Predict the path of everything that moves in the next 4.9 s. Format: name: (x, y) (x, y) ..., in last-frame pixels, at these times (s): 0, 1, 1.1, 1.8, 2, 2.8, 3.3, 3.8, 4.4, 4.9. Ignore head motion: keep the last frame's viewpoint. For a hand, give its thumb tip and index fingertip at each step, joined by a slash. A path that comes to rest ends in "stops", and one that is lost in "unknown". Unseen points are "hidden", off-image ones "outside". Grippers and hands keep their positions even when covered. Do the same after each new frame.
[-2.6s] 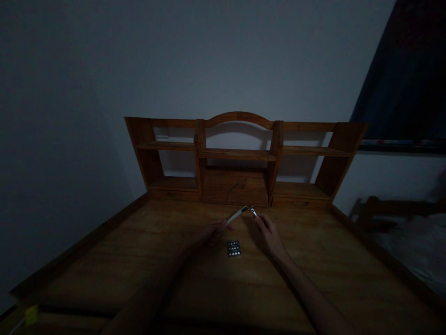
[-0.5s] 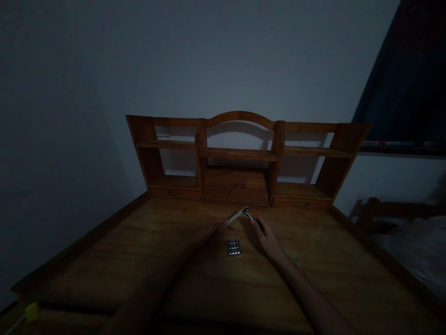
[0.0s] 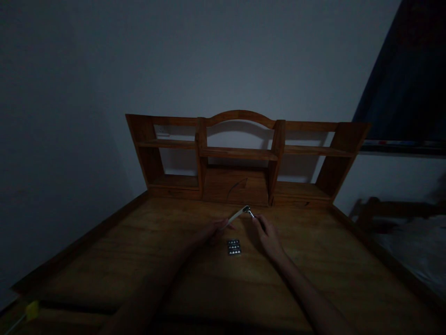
left hand: (227, 219)/(233, 228) (227, 219)/(234, 223) (227, 220)/(234, 222) stops

